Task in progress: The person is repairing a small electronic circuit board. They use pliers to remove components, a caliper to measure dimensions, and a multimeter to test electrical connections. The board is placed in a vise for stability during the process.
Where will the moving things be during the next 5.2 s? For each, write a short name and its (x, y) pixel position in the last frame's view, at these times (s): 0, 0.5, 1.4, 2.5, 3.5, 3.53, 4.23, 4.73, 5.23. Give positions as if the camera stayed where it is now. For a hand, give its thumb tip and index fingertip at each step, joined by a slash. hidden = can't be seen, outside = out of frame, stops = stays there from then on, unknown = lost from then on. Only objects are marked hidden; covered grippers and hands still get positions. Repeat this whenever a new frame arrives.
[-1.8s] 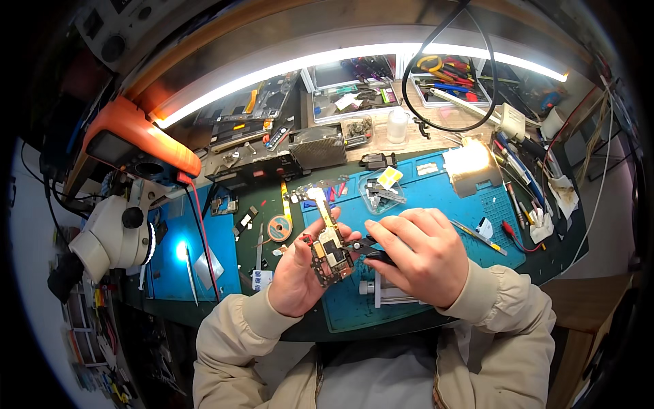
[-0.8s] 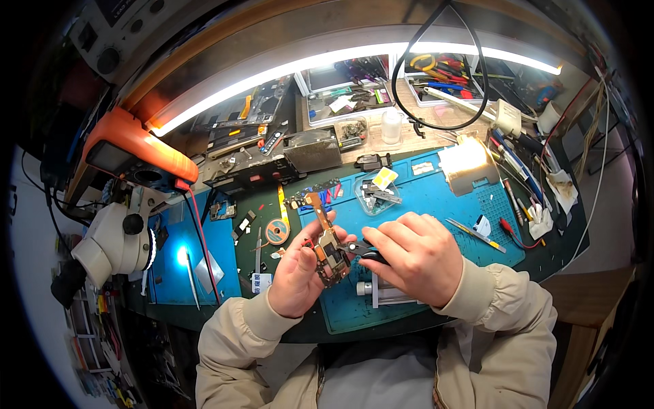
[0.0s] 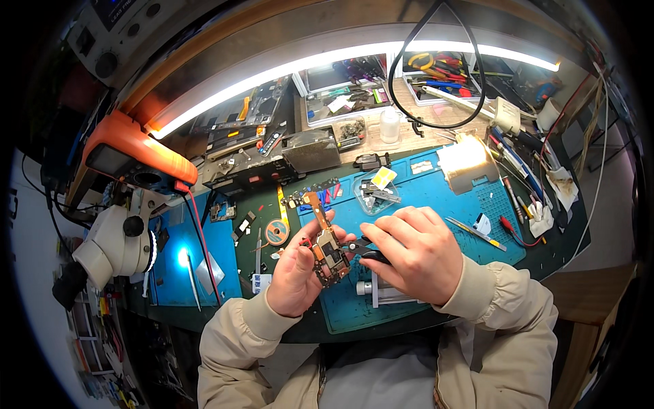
phone circuit board: (328, 251) (329, 250) (331, 252) (334, 256) (335, 259) (335, 259) (338, 263) stops
black-handled cutting pliers: (366, 249) (365, 251) (365, 252) (365, 255) (365, 258) (365, 259) (366, 263) stops
left hand: (300, 248)/(330, 212) (306, 250)/(333, 215) (311, 250)/(334, 218) (319, 251)/(335, 222) (331, 259)/(340, 227) (331, 259)/(340, 228) (332, 259)/(343, 235) unknown
right hand: (372, 264)/(370, 230) (371, 264)/(370, 232) (370, 266)/(372, 236) (368, 269)/(371, 241) (369, 272)/(372, 247) (369, 273)/(372, 248) (372, 276)/(378, 256) stops

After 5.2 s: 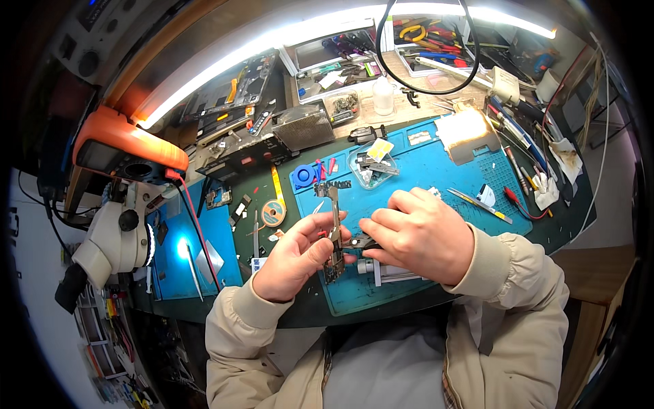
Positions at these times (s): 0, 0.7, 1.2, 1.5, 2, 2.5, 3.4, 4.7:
phone circuit board: (335, 245) (335, 248) (318, 235) (319, 238) (324, 230) (337, 212) (271, 359) (201, 340)
black-handled cutting pliers: (364, 242) (361, 245) (362, 231) (360, 235) (360, 230) (435, 189) hidden hidden
left hand: (328, 241)/(341, 215) (326, 245)/(342, 217) (275, 212)/(329, 200) (275, 210)/(332, 201) (281, 207)/(333, 200) (309, 196)/(348, 189) (274, 365)/(277, 340) (201, 347)/(205, 331)
right hand: (373, 256)/(382, 234) (381, 256)/(371, 225) (375, 246)/(369, 212) (370, 249)/(369, 216) (374, 242)/(368, 209) (436, 203)/(436, 168) (470, 197)/(471, 168) (147, 172)/(140, 159)

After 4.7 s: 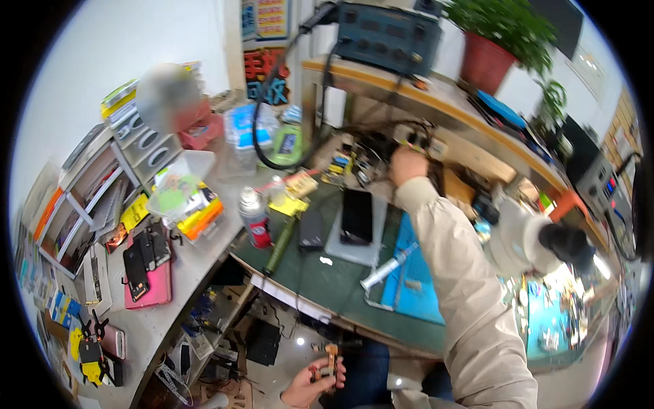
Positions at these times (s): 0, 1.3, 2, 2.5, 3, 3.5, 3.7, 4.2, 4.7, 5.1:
phone circuit board: (327, 368) (497, 333) stops
left hand: (332, 378)/(337, 360) (495, 313)/(504, 316) (499, 318)/(502, 315) (500, 318)/(501, 316) (497, 316)/(501, 317) (498, 315)/(502, 316) (499, 317)/(502, 316) (497, 315)/(502, 316) (499, 317)/(501, 315) (504, 321)/(501, 314)
right hand: (397, 167)/(407, 153) (510, 374)/(523, 349) (504, 354)/(517, 337) (504, 353)/(518, 336) (504, 354)/(516, 339) (506, 353)/(517, 338) (507, 353)/(520, 336) (510, 355)/(522, 337) (513, 352)/(521, 338) (514, 351)/(521, 337)

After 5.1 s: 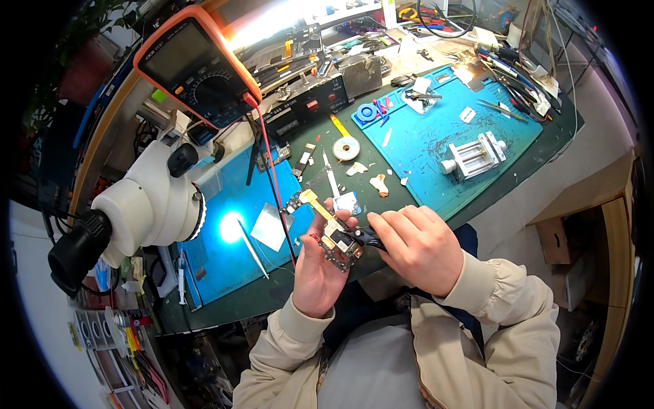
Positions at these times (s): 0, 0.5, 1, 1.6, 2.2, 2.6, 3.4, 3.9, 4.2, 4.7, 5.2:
phone circuit board: (338, 238) (335, 237) (335, 237) (335, 236) (335, 236) (336, 236) (337, 236) (333, 235) (347, 246) (356, 289) (311, 279)
black-handled cutting pliers: (368, 237) (365, 236) (364, 235) (364, 234) (366, 235) (365, 234) (366, 233) (374, 236) (395, 215) (374, 250) (359, 284)
left hand: (297, 237)/(327, 204) (298, 247)/(319, 204) (303, 250)/(318, 204) (302, 249)/(316, 204) (307, 252)/(316, 204) (309, 251)/(316, 204) (308, 252)/(315, 204) (307, 249)/(311, 201) (372, 287)/(315, 235) (343, 304)/(371, 266) (335, 300)/(305, 244)
right hand: (389, 241)/(379, 217) (387, 242)/(376, 216) (387, 243)/(376, 216) (386, 240)/(376, 215) (379, 247)/(378, 217) (388, 238)/(385, 219) (388, 237)/(383, 217) (388, 244)/(387, 221) (372, 244)/(376, 223) (370, 278)/(354, 254) (380, 281)/(367, 259)

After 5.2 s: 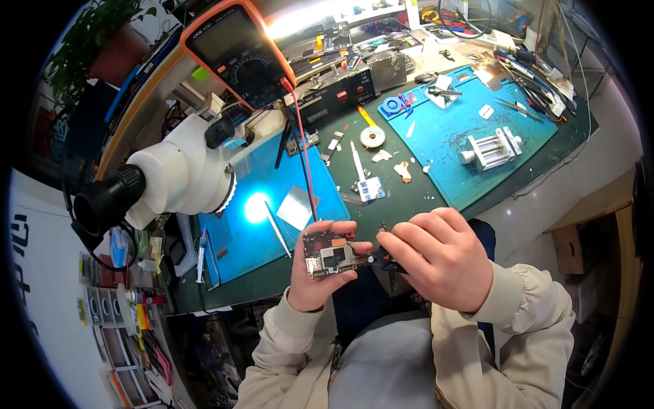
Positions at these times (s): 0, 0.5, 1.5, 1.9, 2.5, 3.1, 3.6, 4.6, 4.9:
phone circuit board: (334, 257) (336, 253) (347, 254) (350, 254) (350, 254) (342, 263) stops
left hand: (355, 279)/(330, 222) (357, 272)/(328, 212) (362, 278)/(346, 211) (362, 279)/(353, 213) (362, 279)/(350, 212) (355, 286)/(336, 213) (357, 292)/(344, 218) stops
right hand: (401, 260)/(390, 235) (395, 250)/(386, 233) (402, 254)/(398, 241) (403, 254)/(402, 248) (406, 257)/(404, 248) (409, 259)/(397, 239) (402, 266)/(393, 245) (405, 266)/(396, 244) (406, 266)/(399, 248)

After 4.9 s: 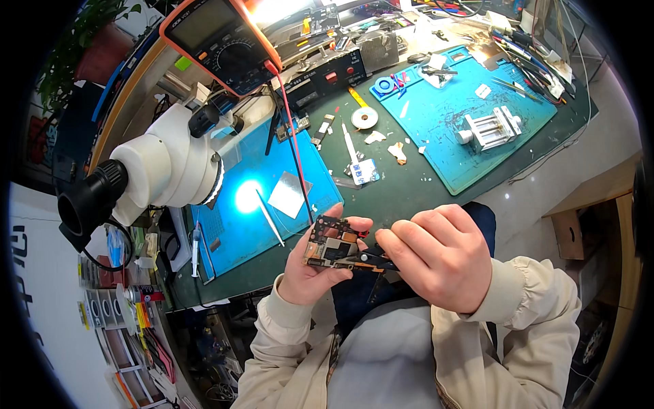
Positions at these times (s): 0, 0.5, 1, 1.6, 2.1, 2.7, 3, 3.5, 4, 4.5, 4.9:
phone circuit board: (335, 248) (343, 247) (343, 241) (328, 226) (329, 232) (330, 231) (327, 226) (303, 234) (301, 247) (301, 242) (312, 242)
black-handled cutting pliers: (374, 259) (377, 259) (379, 253) (374, 236) (373, 244) (374, 245) (371, 240) (393, 206) (374, 185) (379, 186) (347, 255)
left hand: (350, 277)/(334, 202) (357, 278)/(347, 202) (359, 271)/(343, 194) (352, 248)/(309, 182) (349, 258)/(317, 183) (351, 257)/(323, 183) (351, 251)/(318, 182) (311, 256)/(294, 193) (308, 270)/(292, 204) (310, 267)/(299, 204) (326, 269)/(309, 204)
right hand: (404, 253)/(395, 233) (408, 255)/(402, 240) (411, 251)/(408, 239) (397, 232)/(393, 219) (401, 238)/(392, 224) (399, 244)/(394, 231) (397, 242)/(391, 225) (389, 217)/(393, 183) (377, 196)/(375, 164) (375, 200)/(376, 166) (362, 266)/(345, 234)

